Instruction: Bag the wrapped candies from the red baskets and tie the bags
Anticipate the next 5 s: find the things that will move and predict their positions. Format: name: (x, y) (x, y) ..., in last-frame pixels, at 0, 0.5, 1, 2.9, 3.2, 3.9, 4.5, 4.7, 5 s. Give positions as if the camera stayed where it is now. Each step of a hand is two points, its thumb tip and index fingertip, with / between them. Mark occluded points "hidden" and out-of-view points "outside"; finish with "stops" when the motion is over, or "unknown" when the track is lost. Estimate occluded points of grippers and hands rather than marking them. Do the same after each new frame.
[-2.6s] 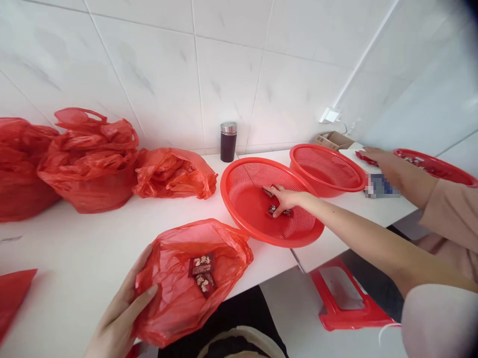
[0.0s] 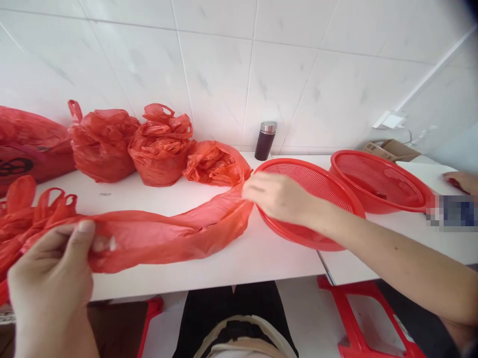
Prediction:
red plastic bag: (179, 234) (198, 210) (176, 207) (161, 250) (155, 232) (182, 220) (183, 219) (191, 217) (192, 217)
right hand: (256, 193)/(249, 204) (267, 162)/(248, 165) (265, 140)/(248, 145) (211, 181)/(221, 196) (160, 183)/(158, 208) (203, 170)/(198, 179) (200, 212)/(191, 203) (214, 207)/(205, 203) (208, 199)/(208, 196)

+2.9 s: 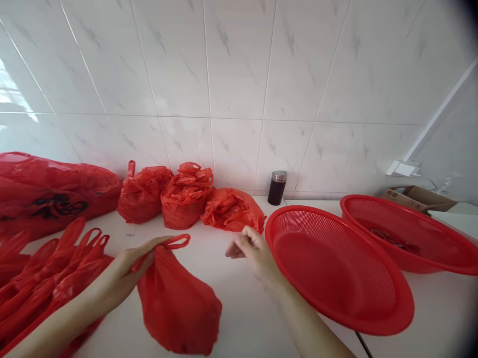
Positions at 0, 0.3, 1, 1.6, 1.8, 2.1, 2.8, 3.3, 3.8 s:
red plastic bag: (179, 303) (178, 282) (199, 269) (198, 266) (206, 265) (207, 265) (207, 264) (203, 276) (209, 283)
left hand: (166, 253)/(183, 236) (173, 259)/(192, 224) (181, 310)/(192, 292) (191, 252)/(190, 249) (190, 259)/(190, 259) (200, 255)/(194, 246) (203, 240)/(204, 234) (171, 252)/(170, 255) (166, 258)/(166, 249)
right hand: (231, 232)/(239, 247) (190, 233)/(184, 255) (222, 215)/(216, 224) (215, 260)/(207, 249) (230, 255)/(220, 249) (224, 245)/(223, 241) (219, 237)/(217, 234) (226, 236)/(230, 226) (227, 232)/(229, 223)

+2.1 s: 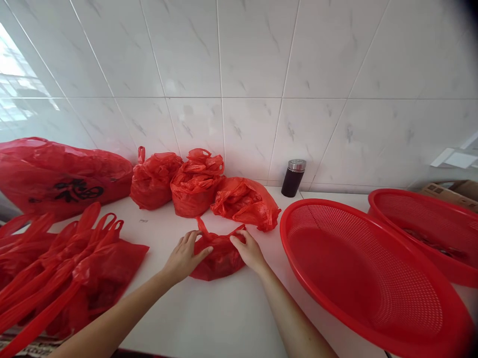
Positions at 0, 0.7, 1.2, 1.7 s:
red plastic bag: (217, 257) (216, 256) (213, 272) (218, 278)
left hand: (209, 246)/(204, 236) (212, 232)/(213, 225) (179, 245)/(178, 248) (174, 251)/(173, 241)
right hand: (234, 237)/(234, 233) (229, 230)/(228, 227) (237, 230)/(241, 220) (238, 226)/(241, 216)

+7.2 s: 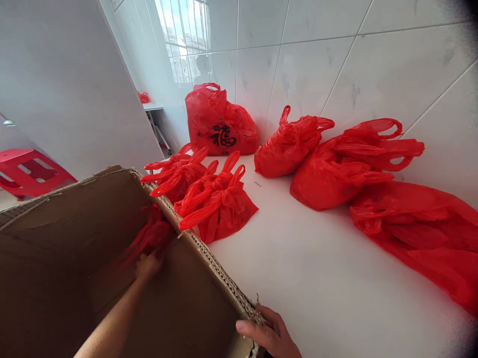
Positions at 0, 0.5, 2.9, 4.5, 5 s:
small tied red bag: (228, 212) (228, 212) (156, 240) hidden hidden
small tied red bag: (208, 194) (208, 194) (208, 194) (165, 260) (164, 257)
left hand: (164, 255)/(158, 251) (151, 212)/(139, 211) (170, 237)/(165, 232) (158, 246)/(157, 249) unknown

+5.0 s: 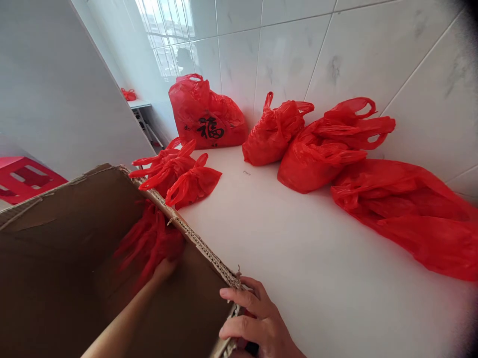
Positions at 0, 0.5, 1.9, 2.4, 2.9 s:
small tied red bag: (196, 185) (196, 185) hidden hidden (173, 258)
right hand: (229, 340)/(226, 336) (225, 350)/(224, 336) (224, 357)/(222, 339) (226, 357)/(224, 340) (224, 354)/(223, 337)

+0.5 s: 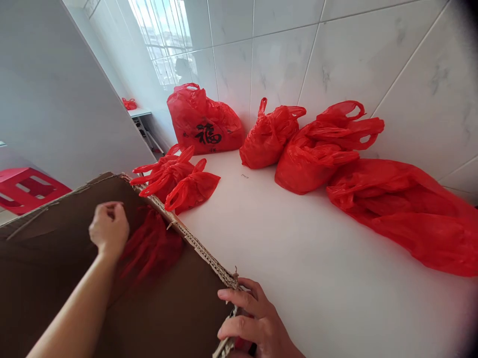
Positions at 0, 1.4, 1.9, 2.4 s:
small tied red bag: (195, 190) hidden hidden (172, 262)

